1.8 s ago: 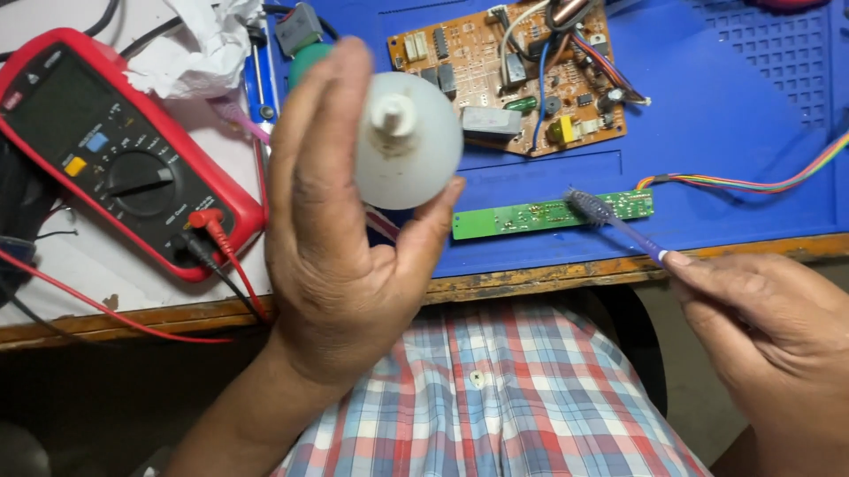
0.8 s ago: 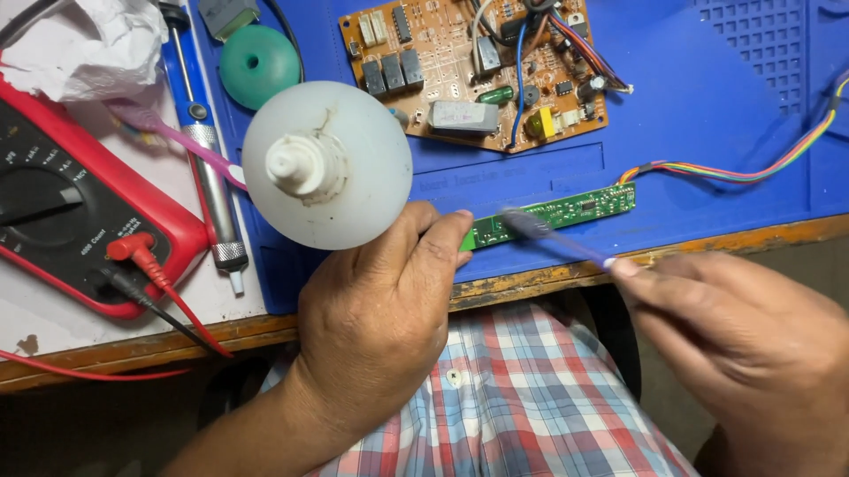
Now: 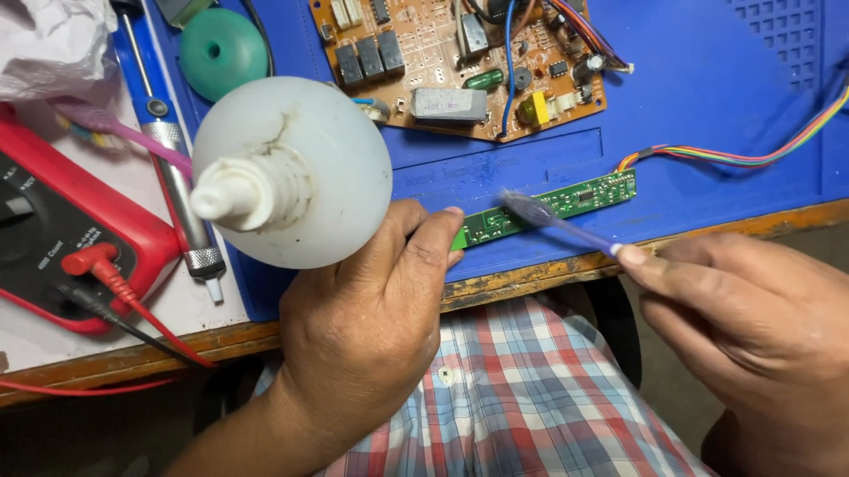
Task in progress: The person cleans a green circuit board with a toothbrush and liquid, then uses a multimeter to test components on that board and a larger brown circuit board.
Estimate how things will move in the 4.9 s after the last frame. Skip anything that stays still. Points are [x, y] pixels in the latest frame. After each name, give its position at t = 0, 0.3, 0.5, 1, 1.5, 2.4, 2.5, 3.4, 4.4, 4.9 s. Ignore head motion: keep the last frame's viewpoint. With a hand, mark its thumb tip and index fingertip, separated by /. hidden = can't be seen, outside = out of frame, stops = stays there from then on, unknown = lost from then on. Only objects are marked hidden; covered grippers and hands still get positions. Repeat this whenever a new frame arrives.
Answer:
purple toothbrush: [594, 241] [599, 236] [632, 244] [661, 243] [680, 226] [558, 274] [594, 252] [556, 266] [564, 268] [623, 241]
right hand: [627, 275]/[627, 257] [621, 263]/[628, 243] [660, 274]/[666, 261] [688, 277]/[693, 267] [704, 255]/[707, 245] [602, 315]/[584, 279] [628, 282]/[622, 259] [604, 296]/[585, 268] [601, 298]/[592, 272] [662, 277]/[654, 242]

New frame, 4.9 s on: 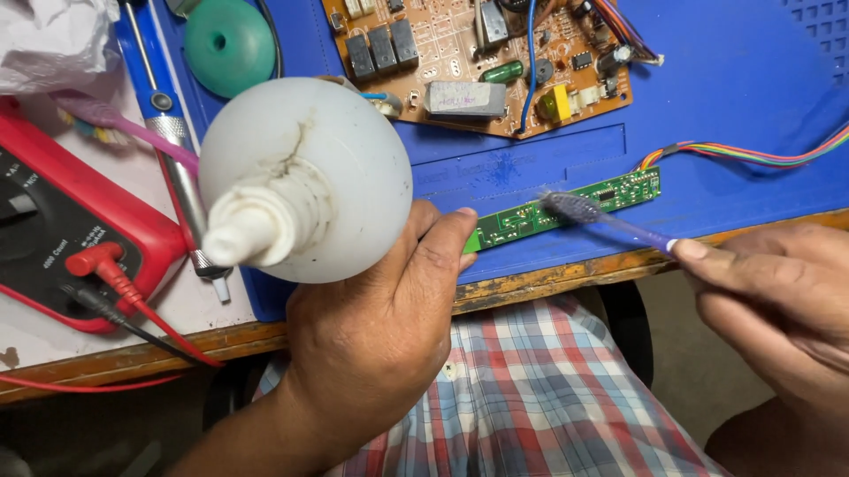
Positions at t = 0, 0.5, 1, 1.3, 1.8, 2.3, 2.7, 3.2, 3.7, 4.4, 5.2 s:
purple toothbrush: [650, 238] [626, 256] [614, 247] [617, 256] [600, 249] [613, 244] [650, 242] [588, 306] [623, 267] [643, 269] [646, 246]
left hand: [448, 224]/[464, 205] [454, 225]/[465, 203] [452, 227]/[463, 204] [450, 227]/[464, 205] [459, 224]/[464, 209] [460, 225]/[470, 202] [457, 230]/[464, 211] [456, 234]/[466, 208] [466, 224]/[440, 274] [459, 234]/[469, 209] [464, 233]/[455, 242]
right hand: [691, 277]/[684, 240] [672, 299]/[662, 263] [649, 293]/[642, 258] [659, 294]/[651, 264] [636, 290]/[630, 267] [644, 279]/[645, 257] [679, 281]/[679, 259] [650, 347]/[611, 295] [666, 314]/[652, 271] [701, 331]/[679, 266] [682, 274]/[667, 258]

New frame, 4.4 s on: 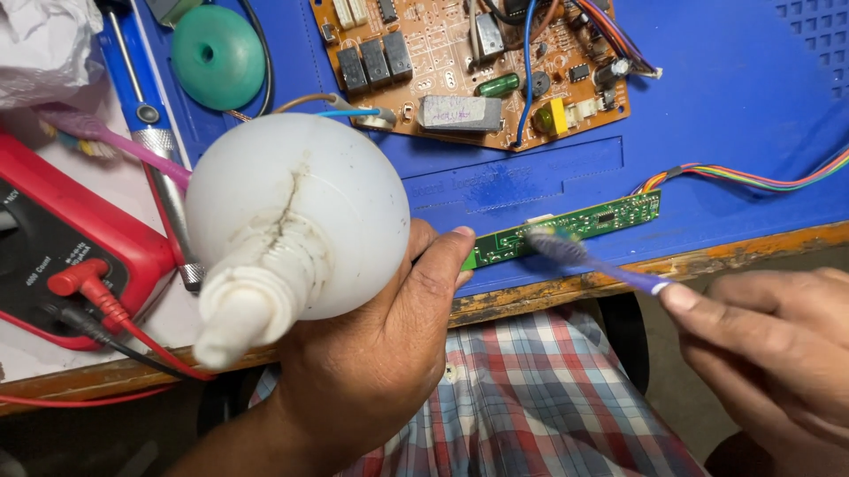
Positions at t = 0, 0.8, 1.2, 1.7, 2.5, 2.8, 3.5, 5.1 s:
white plastic squeeze bottle: [297, 215] [297, 215] [297, 215] [297, 215] [297, 215] [297, 215] [297, 215] [108, 109]
purple toothbrush: [637, 280] [640, 258] [634, 252] [734, 226] [633, 266] [624, 273] [718, 247] hidden
narrow green circuit board: [554, 231] [554, 229] [555, 227] [557, 229] [561, 234] [562, 234] [559, 230] [524, 229]
left hand: [453, 248]/[463, 223] [458, 247]/[449, 254] [456, 241]/[453, 239] [454, 245]/[463, 220] [465, 248]/[442, 293] [466, 242]/[434, 304] [441, 264]/[469, 236] [340, 190]/outside
right hand: [694, 342]/[673, 278] [676, 286]/[660, 271] [669, 283]/[659, 274] [753, 272]/[766, 244] [664, 292]/[670, 276] [654, 303]/[653, 276] [728, 280]/[726, 279] unknown

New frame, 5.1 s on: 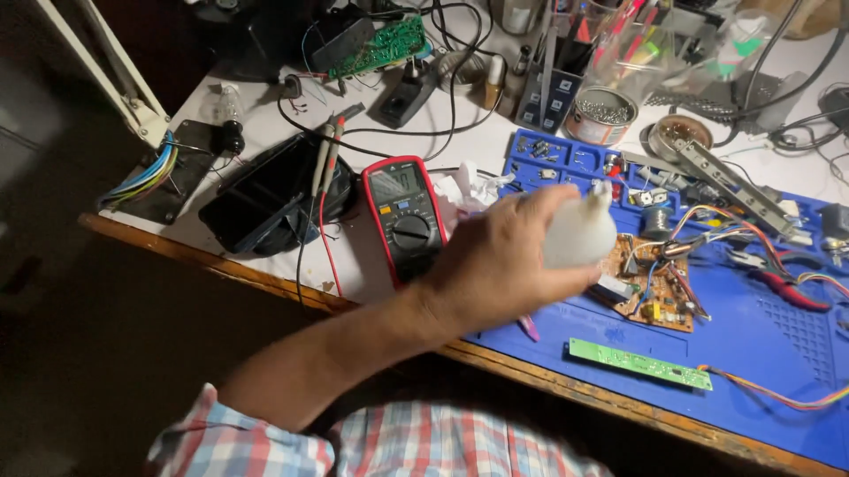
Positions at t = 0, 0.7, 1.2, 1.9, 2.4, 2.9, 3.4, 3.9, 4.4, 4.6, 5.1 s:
white plastic squeeze bottle: [578, 235] [488, 80] [487, 115] stops
red multimeter probe: [332, 156] [332, 156] [332, 119] [325, 269] [363, 293] [359, 309] [360, 310] [360, 310] [360, 290] [348, 291] [370, 289]
black multimeter probe: [321, 156] hidden hidden [288, 258] [314, 260] [303, 246] [304, 247] [309, 250] [321, 268] [315, 280] [326, 271]
left hand: [598, 275]/[572, 194] [503, 128]/[488, 44] [337, 156]/[328, 145] [321, 298]/[315, 237] [351, 299]/[350, 262] [344, 298]/[347, 261] [348, 300]/[346, 260] [347, 300]/[348, 266] [348, 305]/[349, 256] [343, 310]/[341, 264] [351, 308]/[358, 264]

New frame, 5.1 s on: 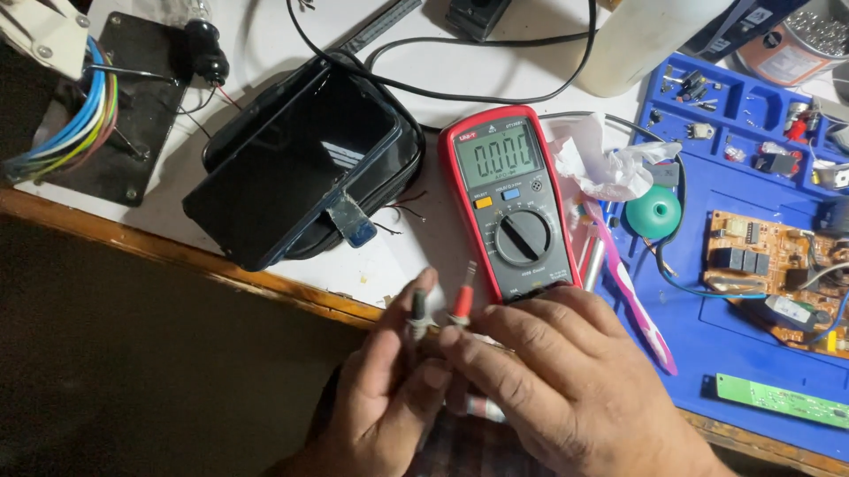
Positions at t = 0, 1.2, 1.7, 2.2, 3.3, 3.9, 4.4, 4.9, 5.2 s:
red multimeter probe: [458, 325] outside outside outside outside outside [786, 413] [826, 444] outside
black multimeter probe: [415, 334] outside [757, 469] [752, 459] [748, 435] [757, 419] [785, 403] [777, 371] [799, 377]
left hand: [443, 365]/[433, 282] outside/[837, 434] [805, 453]/[813, 404] [812, 463]/[807, 407] [820, 441]/[801, 391] [831, 431]/[803, 385] [823, 427]/[805, 394] [783, 436]/[807, 398] [810, 436]/[787, 399]
right hand: [476, 376]/[453, 322] outside outside outside/[822, 447] [825, 451]/[826, 443] [824, 447]/[826, 436] [818, 466]/[788, 411] unknown

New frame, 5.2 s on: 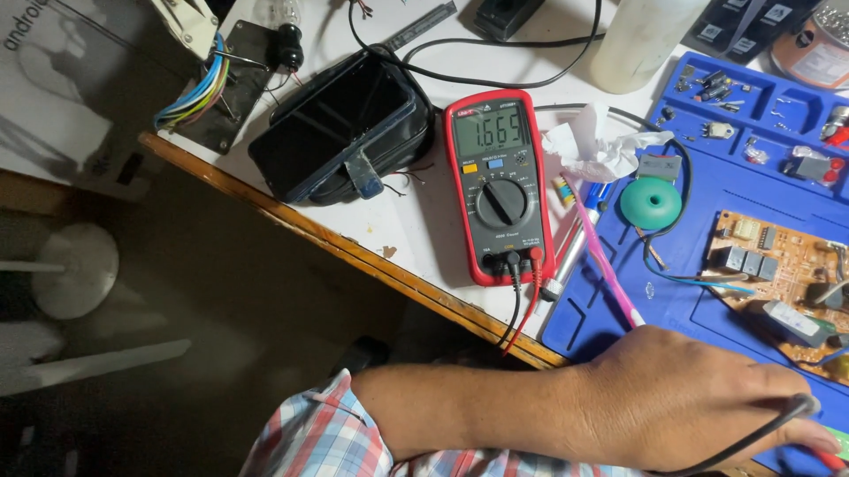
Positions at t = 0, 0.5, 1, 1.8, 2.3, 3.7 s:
red multimeter probe: outside outside outside [802, 461] [788, 444] outside
black multimeter probe: [801, 405] [759, 392] [757, 384] [811, 404] [800, 382] [767, 377]
left hand: [797, 469]/[788, 432] [830, 449]/[785, 420] [830, 436]/[794, 414] [781, 440]/[812, 430] [790, 427]/[810, 402] [831, 430]/[792, 410]

